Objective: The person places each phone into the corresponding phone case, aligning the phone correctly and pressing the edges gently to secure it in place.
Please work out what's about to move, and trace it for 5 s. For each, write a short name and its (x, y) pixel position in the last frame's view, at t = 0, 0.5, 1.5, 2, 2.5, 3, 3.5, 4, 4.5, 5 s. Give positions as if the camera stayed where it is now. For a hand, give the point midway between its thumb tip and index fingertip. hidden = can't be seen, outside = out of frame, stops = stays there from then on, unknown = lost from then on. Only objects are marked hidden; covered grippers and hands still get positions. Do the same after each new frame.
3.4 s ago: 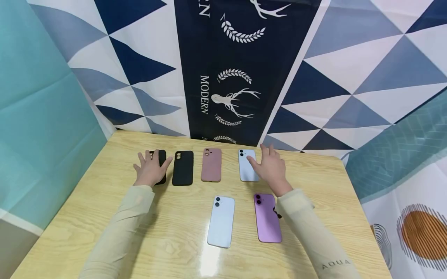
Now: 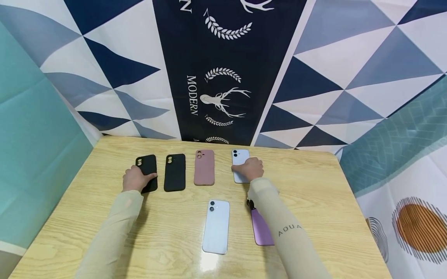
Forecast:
black phone case: (147, 173) (146, 173) (146, 173) (148, 169) (157, 164) (168, 160) (180, 157) (189, 156) (194, 156) (197, 156)
left hand: (153, 172) (155, 178) (144, 174) (146, 170) (155, 164) (166, 160) (178, 157) (188, 156) (192, 156) (195, 156)
right hand: (248, 167) (248, 168) (257, 161) (258, 159) stops

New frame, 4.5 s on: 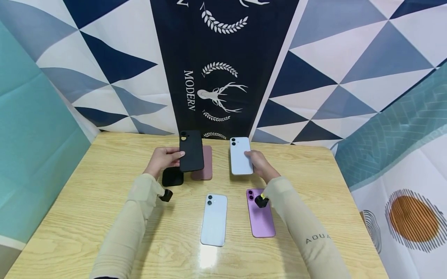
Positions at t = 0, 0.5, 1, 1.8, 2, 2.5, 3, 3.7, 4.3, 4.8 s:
black phone case: (191, 151) (194, 150) (200, 151) (208, 151) (210, 151) (214, 151) (220, 153) (225, 154) (228, 155) (231, 156)
left hand: (190, 150) (193, 151) (198, 151) (206, 151) (208, 151) (213, 151) (219, 152) (224, 153) (227, 155) (230, 156)

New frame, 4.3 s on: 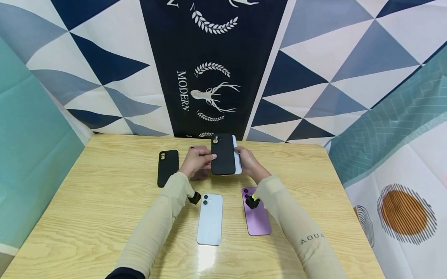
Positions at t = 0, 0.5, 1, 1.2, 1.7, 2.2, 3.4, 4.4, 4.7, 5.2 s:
black phone case: (223, 154) (226, 155) (227, 155) (227, 156) (227, 156) (228, 158) (230, 163) (231, 166) (231, 166) (227, 160)
light blue phone: (230, 155) (229, 156) (228, 157) (228, 157) (227, 157) (228, 158) (230, 163) (231, 166) (231, 166) (227, 160)
right hand: (240, 148) (240, 147) (240, 145) (239, 147) (236, 150) (235, 152) (235, 158) (235, 160) (235, 162) (240, 151)

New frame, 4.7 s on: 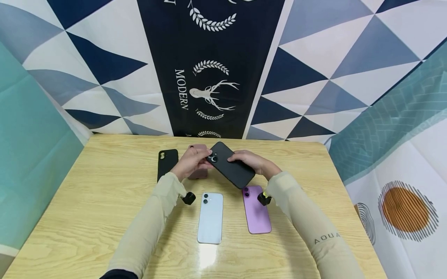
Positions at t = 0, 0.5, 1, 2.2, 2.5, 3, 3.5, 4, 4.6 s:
black phone case: (231, 165) (227, 158) (218, 143) (216, 140) (216, 142) (217, 140) (217, 138) (216, 140) (211, 143)
light blue phone: (231, 165) (227, 158) (218, 143) (216, 140) (216, 142) (217, 140) (217, 138) (216, 140) (211, 143)
left hand: (220, 154) (215, 150) (204, 142) (202, 141) (202, 143) (203, 139) (220, 147) (218, 146) (209, 144)
right hand: (235, 161) (240, 150) (241, 157) (237, 156) (230, 156) (231, 152) (231, 150) (226, 155) (233, 157)

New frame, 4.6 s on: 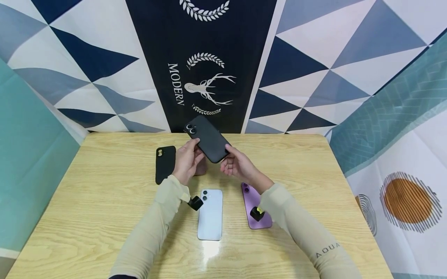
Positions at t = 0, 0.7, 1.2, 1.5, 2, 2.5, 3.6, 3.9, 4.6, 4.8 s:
black phone case: (208, 139) (211, 144) (213, 145) (213, 143) (223, 136) (225, 141) (225, 137) stops
light blue phone: (208, 139) (211, 144) (213, 145) (213, 143) (223, 137) (225, 142) (225, 137) stops
left hand: (206, 141) (207, 141) (208, 139) (205, 139) (220, 152) (217, 152) stops
right hand: (231, 153) (228, 149) (229, 151) (230, 149) (231, 143) (228, 154) (225, 154) (225, 154) (222, 154) (221, 154)

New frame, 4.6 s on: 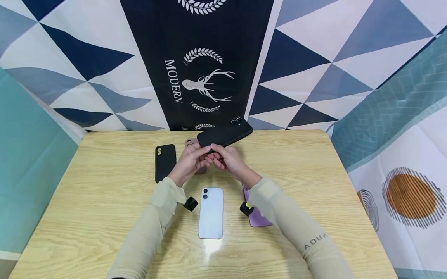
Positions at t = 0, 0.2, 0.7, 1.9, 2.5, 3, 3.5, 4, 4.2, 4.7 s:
black phone case: (225, 134) (224, 134) (224, 134) (219, 137) (210, 136) (210, 133) (203, 136) stops
light blue phone: (225, 134) (224, 134) (224, 134) (219, 137) (210, 136) (210, 133) (203, 136) stops
left hand: (218, 149) (218, 148) (215, 148) (218, 148) (209, 146) (217, 140) (219, 142) stops
right hand: (221, 152) (221, 152) (225, 149) (224, 146) (237, 143) (234, 143) (231, 147) (228, 149) (228, 149) (228, 145)

